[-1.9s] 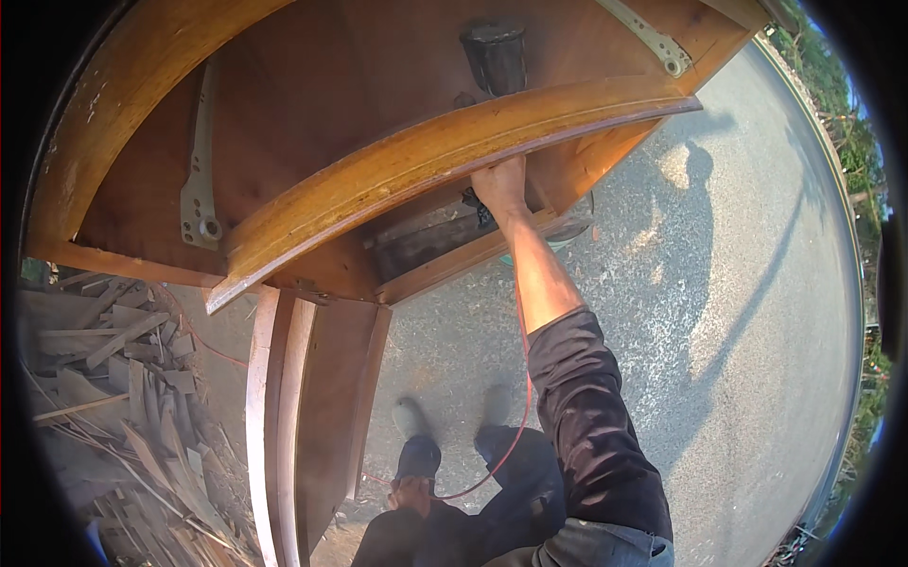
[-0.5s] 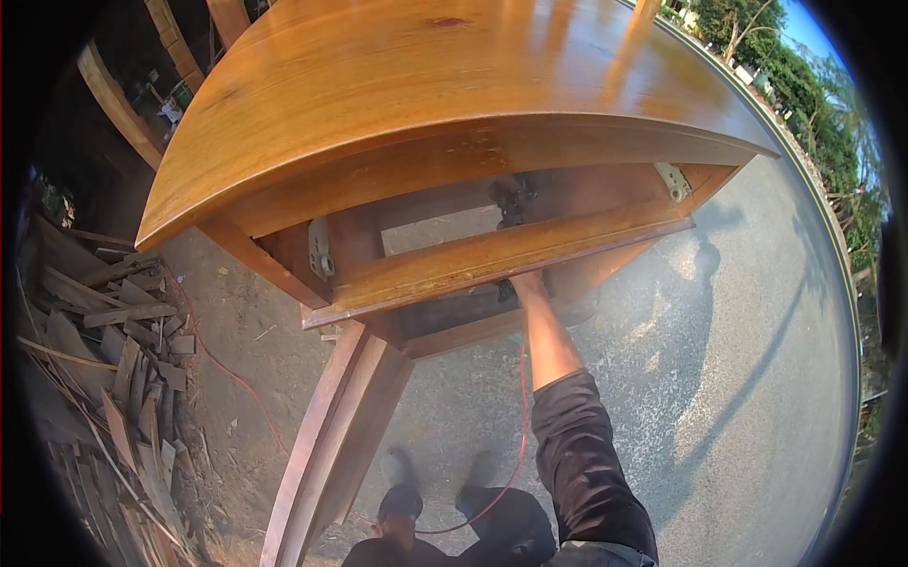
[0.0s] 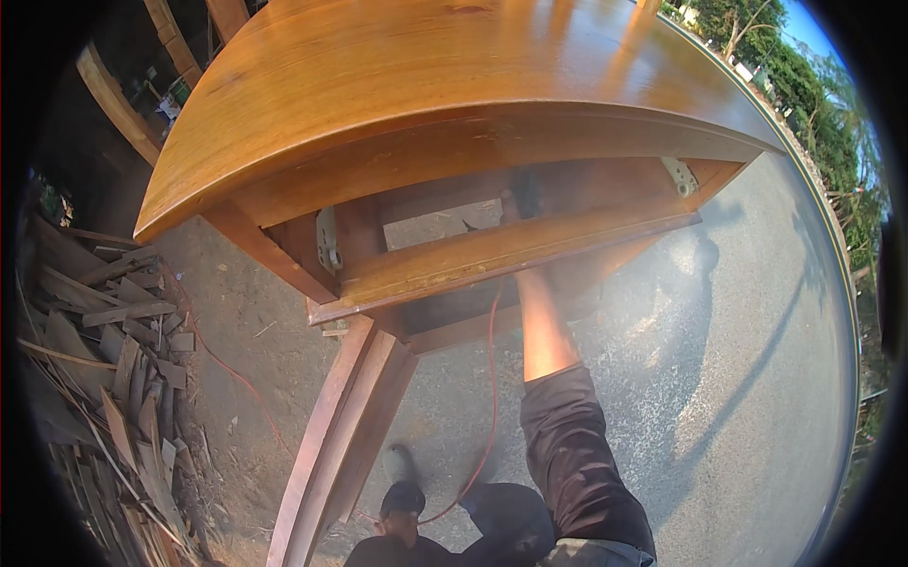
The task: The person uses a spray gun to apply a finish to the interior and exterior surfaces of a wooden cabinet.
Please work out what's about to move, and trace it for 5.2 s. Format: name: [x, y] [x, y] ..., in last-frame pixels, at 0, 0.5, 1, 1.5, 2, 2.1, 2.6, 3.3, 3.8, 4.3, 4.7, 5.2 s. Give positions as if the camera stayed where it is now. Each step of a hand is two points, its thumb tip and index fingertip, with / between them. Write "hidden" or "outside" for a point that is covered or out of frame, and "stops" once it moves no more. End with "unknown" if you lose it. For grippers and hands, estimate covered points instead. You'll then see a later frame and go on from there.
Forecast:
metal spray gun with paint cup: [525, 203] [505, 209] [513, 240] [527, 226] [516, 244] [517, 239] [556, 166] [509, 235] [500, 205] [491, 212] [464, 222] [473, 217]
red air hose: [490, 447] [505, 513] [516, 434] [513, 424] hidden hidden hidden [534, 477] [494, 461] [506, 463] [524, 503] [492, 449]
right hand: [501, 197]/[514, 195] [491, 255]/[496, 241] [503, 207]/[515, 195] [511, 211]/[512, 212] [498, 260]/[500, 248] [503, 245]/[507, 235] [516, 208]/[519, 202] [493, 253]/[498, 249] [478, 202]/[486, 205] [479, 214]/[485, 220] [464, 259]/[471, 258] [455, 200]/[460, 196]

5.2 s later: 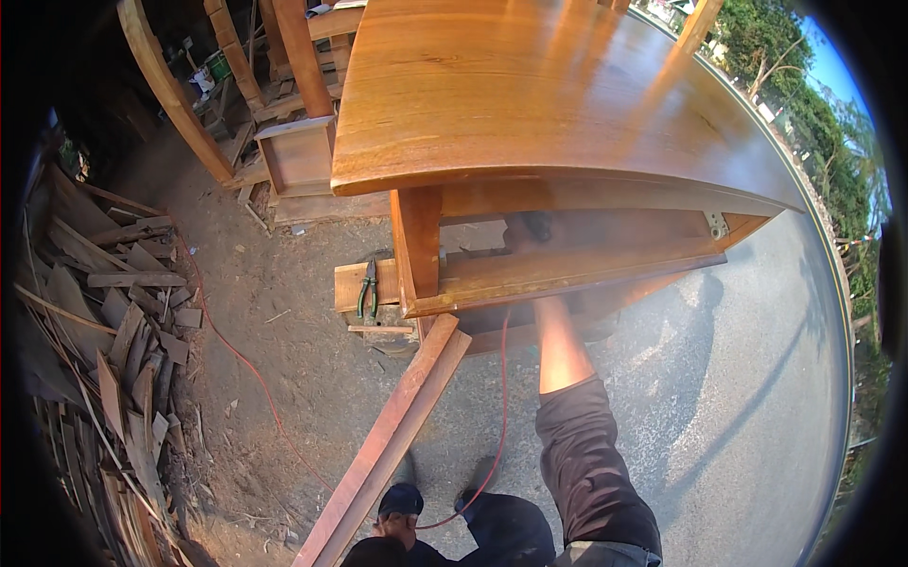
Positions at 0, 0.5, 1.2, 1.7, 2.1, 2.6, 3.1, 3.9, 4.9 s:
metal spray gun with paint cup: [528, 232] [499, 233] [502, 220] [499, 215] [516, 329] [537, 318] [535, 289] [503, 312] [639, 541]
red air hose: [498, 456] [512, 469] [503, 473] [502, 482] [525, 522] [573, 532] [602, 495] [625, 468] [655, 550]
left hand: [415, 520]/[408, 521] [414, 521]/[411, 520] [412, 524]/[414, 523] [415, 523]/[415, 523] [445, 554]/[439, 545] outside/[486, 557] [558, 510]/[551, 496] [589, 500]/[580, 491] outside/[584, 566]
right hand: [513, 215]/[516, 211] [489, 245]/[494, 240] [483, 207]/[490, 202] [489, 233]/[492, 226] [520, 369]/[521, 350] [555, 350]/[557, 342] [571, 300]/[545, 279] [535, 330]/[520, 320] [662, 550]/[655, 546]

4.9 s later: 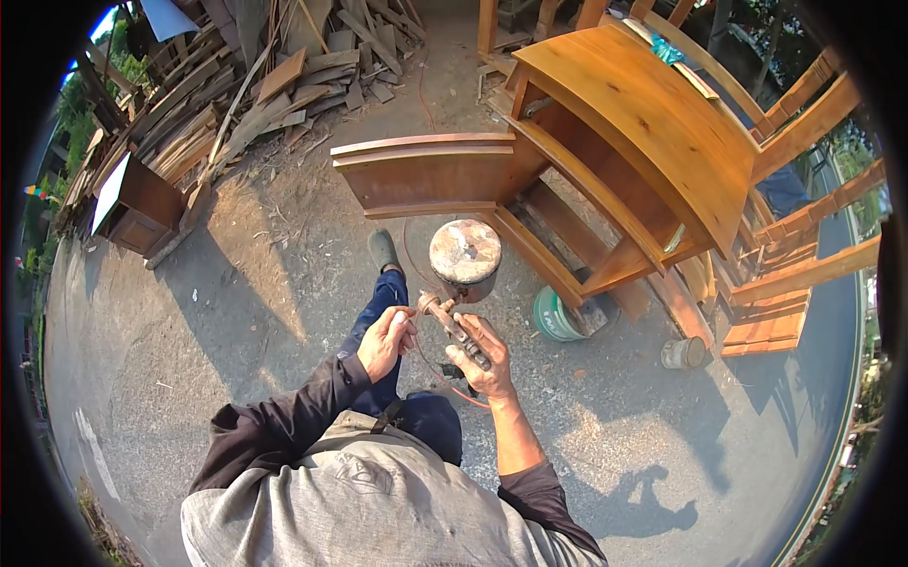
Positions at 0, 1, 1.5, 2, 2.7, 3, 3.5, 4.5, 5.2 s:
metal spray gun with paint cup: [457, 295] [193, 193] [252, 132] [299, 112] [301, 117] [284, 111] [257, 124] [189, 109] [186, 80]
green-handled pliers: [491, 162] [491, 162] [502, 155] [519, 174] [521, 183] [391, 101] [295, 100] [225, 84] [245, 63]
red air hose: [443, 377] [226, 187] [294, 109] [347, 101] [334, 98] [297, 88] [249, 105] [221, 102] [226, 71]
left hand: [404, 317]/[414, 314] [193, 200]/[198, 194] [255, 127]/[263, 125] [306, 104]/[310, 116] [298, 114]/[308, 113] [275, 108]/[284, 104] [247, 126]/[259, 119] [169, 101]/[186, 98] [187, 73]/[204, 81]
right hand: [450, 349]/[456, 317] [288, 134]/[296, 129] [479, 147]/[500, 157] [499, 162]/[518, 177] [503, 181]/[511, 187] [389, 107]/[387, 108] [301, 99]/[301, 106] [232, 96]/[233, 83] [254, 72]/[252, 63]

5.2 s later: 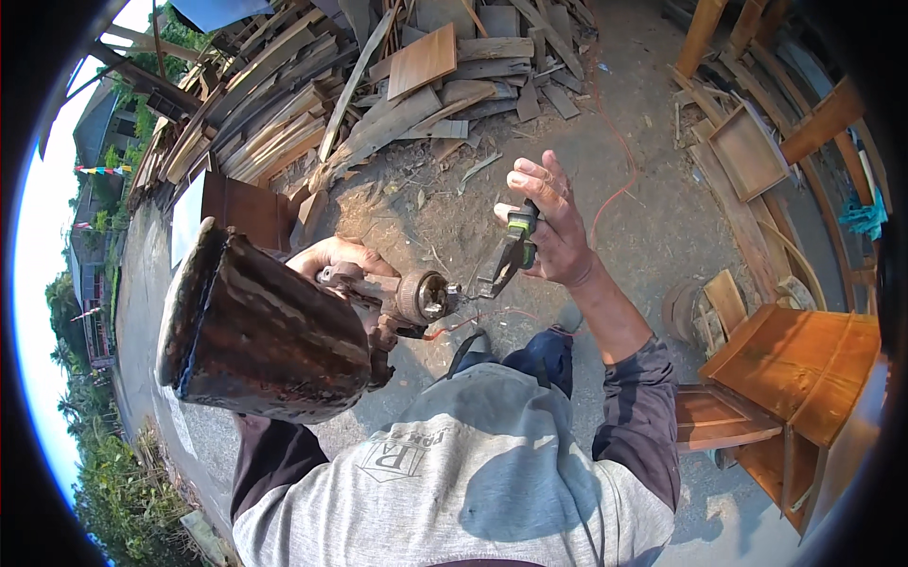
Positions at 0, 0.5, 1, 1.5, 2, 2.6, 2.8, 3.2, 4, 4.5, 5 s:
metal spray gun with paint cup: [333, 315] [499, 267] [590, 279] [592, 301] [579, 303] [567, 404] [569, 460] [621, 528] [688, 523] [716, 505] [735, 501]
green-handled pliers: [516, 244] [713, 281] [728, 315] [729, 319] [719, 317] [719, 317] [719, 317] hidden hidden hidden hidden
red air hose: [490, 313] [606, 237] [640, 193] [626, 193] [546, 230] [589, 440] [610, 481] [657, 494] [642, 510] [677, 516] [684, 513]
left hand: [334, 306]/[394, 292] [515, 251]/[521, 238] [588, 269]/[594, 251] [582, 296]/[593, 270] [566, 309]/[560, 277] [545, 421]/[554, 410] [549, 475]/[554, 464] [596, 538]/[597, 527] [670, 533]/[670, 519] [703, 519]/[700, 509] [723, 523]/[722, 506]
right hand: [514, 230]/[511, 210] [693, 292]/[695, 294] [712, 313]/[715, 326] [706, 311]/[712, 323] [641, 260]/[645, 255] [531, 452]/[551, 454] [541, 498]/[553, 502] [580, 555]/[590, 557] [654, 549]/[659, 552] [694, 535]/[700, 534] [703, 518]/[721, 502]

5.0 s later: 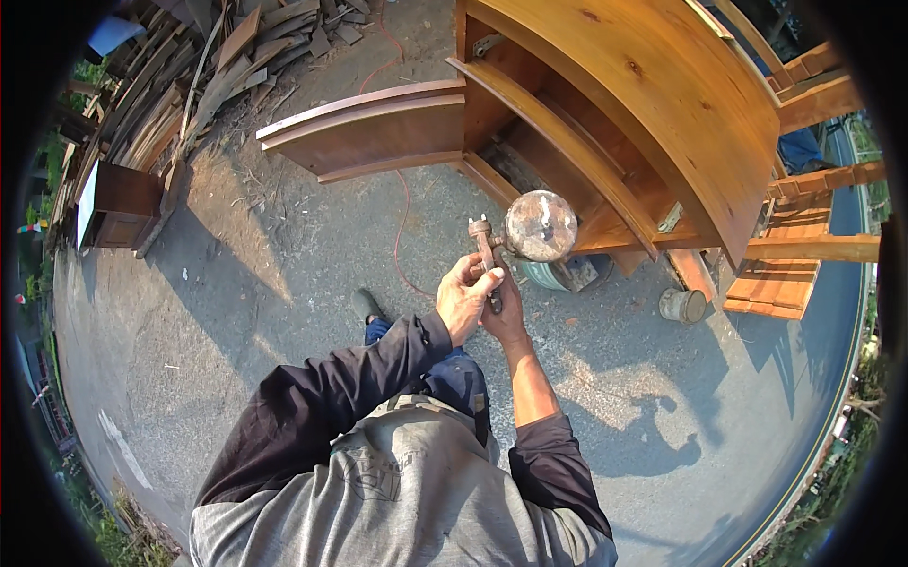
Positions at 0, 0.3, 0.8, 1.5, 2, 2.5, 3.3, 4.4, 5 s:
metal spray gun with paint cup: [514, 244] [510, 207] [498, 201] [493, 235] [424, 279] [392, 294] [375, 340] [485, 176] [490, 236]
red air hose: [396, 255] [397, 273] [407, 282] [446, 322] [412, 179] [457, 206] [499, 295] [392, 251] [400, 299]
left hand: [496, 274]/[489, 256] [473, 283]/[448, 265] [399, 318]/[399, 308] [410, 235]/[430, 240] [392, 276]/[403, 272] [353, 311]/[378, 281] [381, 284]/[382, 307] [361, 348]/[357, 349] [384, 220]/[396, 235]
right hand: [475, 290]/[491, 253] [482, 258]/[489, 230] [473, 251]/[482, 226] [470, 298]/[474, 259] [453, 338]/[443, 295] [439, 365]/[420, 318] [426, 391]/[412, 344] [454, 219]/[465, 194] [455, 303]/[465, 260]

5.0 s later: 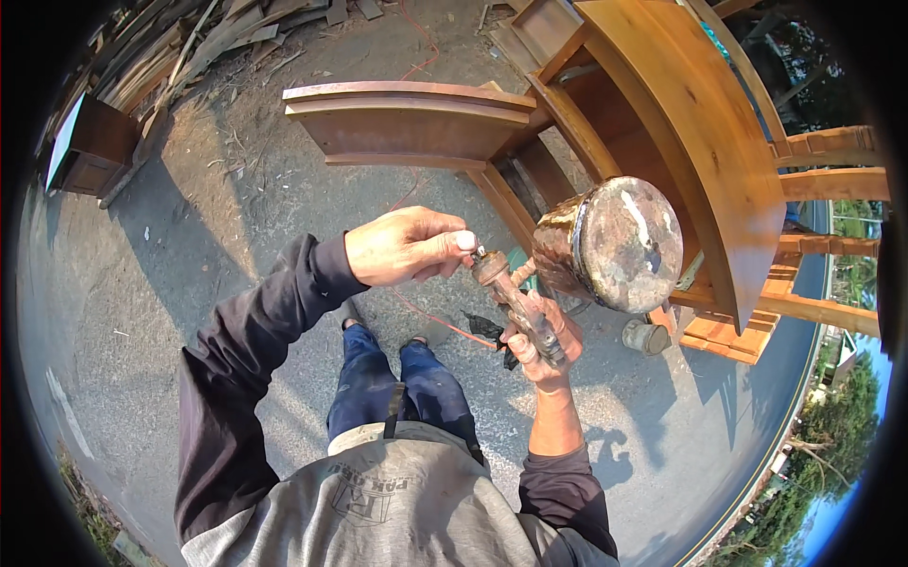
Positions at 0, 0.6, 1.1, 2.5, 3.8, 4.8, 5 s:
metal spray gun with paint cup: [556, 276] [574, 309] [599, 308] [544, 228] [521, 234] [465, 225] [476, 211]
red air hose: [447, 325] [524, 221] hidden [427, 282] [406, 250] [393, 235] [393, 239]
left hand: [469, 244]/[460, 257] [499, 321]/[517, 291] [555, 355]/[547, 322] [296, 373]/[285, 362] [258, 332]/[252, 329] [237, 332]/[232, 331] [241, 325]/[235, 324]
right hand: [509, 337]/[525, 294] [533, 387]/[563, 346] [543, 387]/[564, 341] [498, 261]/[520, 243] [465, 253]/[491, 245] [431, 245]/[447, 235] [434, 235]/[453, 224]

